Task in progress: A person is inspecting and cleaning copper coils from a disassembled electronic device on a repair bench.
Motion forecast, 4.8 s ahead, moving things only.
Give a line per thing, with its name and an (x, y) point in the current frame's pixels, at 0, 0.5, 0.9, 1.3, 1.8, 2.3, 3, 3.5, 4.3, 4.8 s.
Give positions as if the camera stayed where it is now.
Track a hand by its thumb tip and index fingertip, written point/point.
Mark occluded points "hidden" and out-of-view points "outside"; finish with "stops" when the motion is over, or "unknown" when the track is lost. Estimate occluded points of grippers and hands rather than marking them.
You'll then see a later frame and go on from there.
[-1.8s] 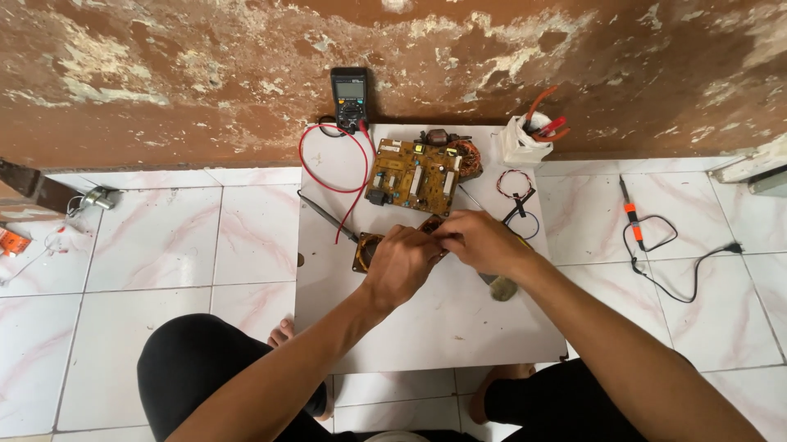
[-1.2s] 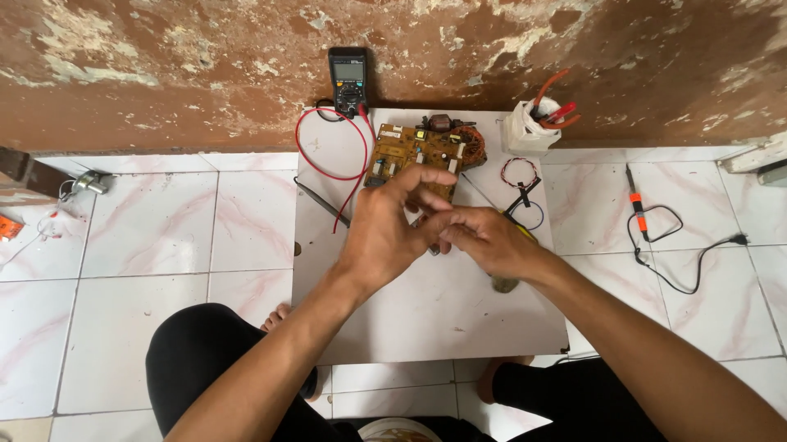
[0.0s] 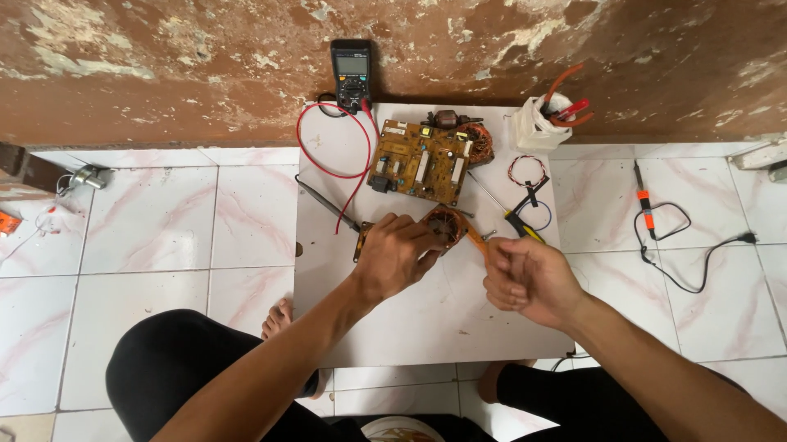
thin copper wire strand: (487, 243) (452, 254) (442, 257) (438, 260) (443, 264) (452, 264) (476, 217) (468, 221) (458, 220) (462, 232)
left hand: (437, 251)/(436, 249) (443, 256)/(439, 263) (434, 247)/(436, 243) (437, 243)/(433, 248) (437, 243)/(429, 249) (438, 244)/(436, 245) (443, 248)/(439, 244) (438, 246)/(438, 245) (457, 225)/(461, 219) (447, 231)/(451, 228)
right hand: (504, 243)/(509, 264) (453, 252)/(447, 259) (444, 261)/(441, 264) (440, 270)/(438, 265) (450, 275)/(444, 269) (462, 272)/(456, 270) (487, 220)/(480, 220) (478, 220)/(480, 239) (468, 232)/(462, 247) (470, 237)/(467, 237)

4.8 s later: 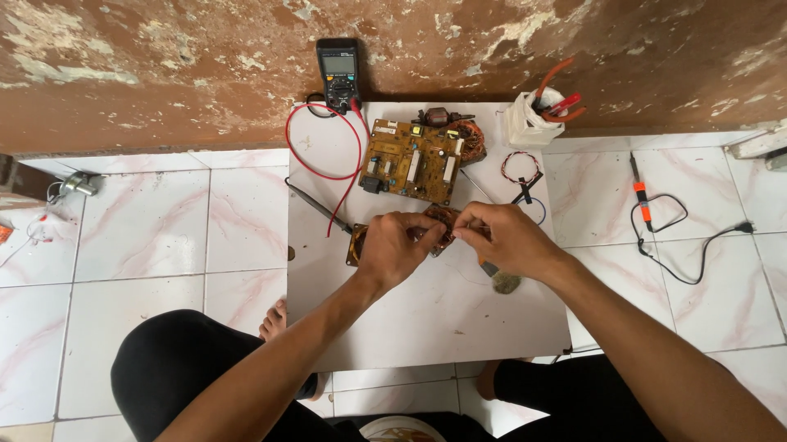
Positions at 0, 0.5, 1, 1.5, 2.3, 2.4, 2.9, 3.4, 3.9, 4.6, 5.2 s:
thin copper wire strand: (454, 231) (467, 240) (463, 241) (455, 240) (452, 235) (452, 235) (449, 238) (474, 206) (504, 167) (563, 159) (566, 233)
left hand: (439, 231)/(443, 227) (424, 225)/(429, 216) (430, 237)/(432, 233) (426, 237)/(425, 235) (422, 235)/(417, 233) (422, 235)/(416, 234) (411, 234)/(416, 232) (433, 218)/(435, 211) (430, 247)/(434, 241) stops
right hand: (462, 236)/(460, 236) (474, 246)/(484, 248) (477, 254)/(484, 256) (465, 252)/(470, 254) (456, 246)/(464, 249) (459, 244)/(462, 249) (458, 241)/(456, 245) (427, 235)/(438, 241) (531, 155)/(515, 171) (582, 155)/(575, 184) (567, 221)/(571, 257)

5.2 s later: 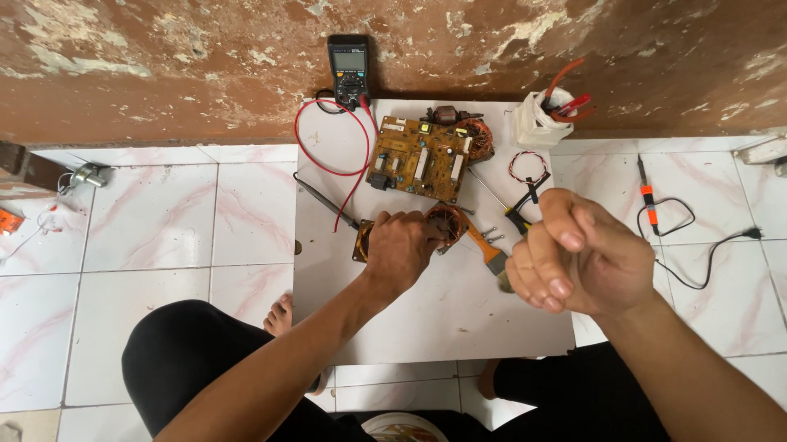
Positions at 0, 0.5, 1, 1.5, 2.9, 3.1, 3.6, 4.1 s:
thin copper wire strand: (574, 230) (550, 219) (507, 218) (448, 244) (471, 272) (460, 271) (449, 267) (450, 262)
left hand: (437, 241)/(442, 240) (441, 246)/(437, 234) (425, 245)/(426, 240) (432, 254)/(433, 256) (403, 256)/(417, 257) (431, 248)/(434, 241) stops
right hand: (576, 218)/(579, 253) (557, 230)/(559, 256) (519, 211)/(513, 222) (456, 245)/(449, 241) (482, 257)/(489, 286) (471, 265)/(479, 292) (462, 259)/(481, 283) (459, 254)/(479, 277)

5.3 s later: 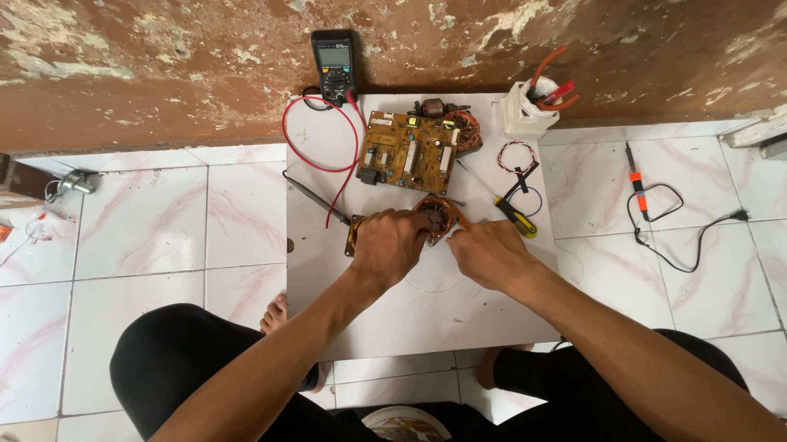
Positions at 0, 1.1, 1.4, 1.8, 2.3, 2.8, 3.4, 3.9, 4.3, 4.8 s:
right hand: (458, 243)/(473, 261) (441, 252)/(449, 259) (448, 249)/(447, 258) (445, 251)/(441, 251) (441, 253)/(440, 251) (456, 258)/(452, 262) (461, 253)/(454, 255) (448, 242)/(444, 235) (436, 239)/(432, 239) (447, 246)/(446, 252)

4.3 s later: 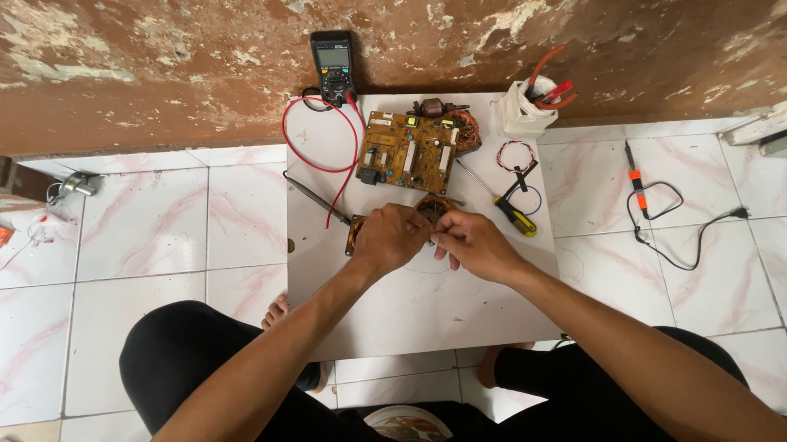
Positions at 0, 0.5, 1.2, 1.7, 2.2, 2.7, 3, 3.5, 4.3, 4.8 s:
square motor stator with reddish copper coils: (434, 217) (433, 217) (433, 220) (434, 225) (419, 229) (435, 235) stops
thin copper wire strand: (433, 238) (438, 243) (436, 258) (450, 263) (438, 260) (428, 258) (432, 264) stops
left hand: (425, 230)/(425, 225) (427, 237)/(425, 231) (437, 240)/(429, 238) (433, 244)/(427, 242) (413, 252)/(411, 247) (419, 266)/(417, 262) (431, 276)/(427, 272) (421, 278)/(418, 273) (438, 286)/(433, 282) (438, 275)/(434, 275)
right hand: (435, 239)/(431, 238) (445, 246)/(445, 252) (439, 260)/(438, 264) (457, 249)/(456, 257) (459, 282)/(445, 218) (445, 262)/(433, 258) (437, 264)/(432, 259) (442, 270)/(438, 273) (439, 269)/(431, 270) (441, 267)/(429, 263)

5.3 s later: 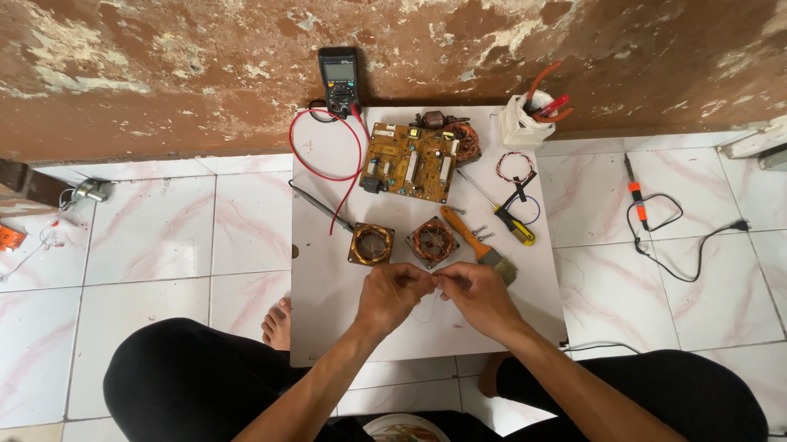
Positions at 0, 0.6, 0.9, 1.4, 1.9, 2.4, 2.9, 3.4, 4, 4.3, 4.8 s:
left hand: (438, 282)/(431, 283) (437, 275)/(439, 275) (438, 282)/(436, 280) (436, 291)/(429, 282) (443, 295)/(436, 290) (442, 295)/(437, 293) (439, 287)/(434, 284) (432, 290)/(433, 282) (422, 295)/(437, 292) (426, 299)/(423, 282) (432, 300)/(428, 281)
right hand: (440, 281)/(431, 279) (434, 287)/(433, 281) (443, 265)/(435, 277) (440, 279)/(435, 279) (439, 280)/(434, 275) (438, 276)/(430, 269) (440, 276)/(431, 272) (440, 284)/(430, 273) (440, 274)/(431, 276) (439, 279)/(431, 275) (437, 283)/(433, 274)

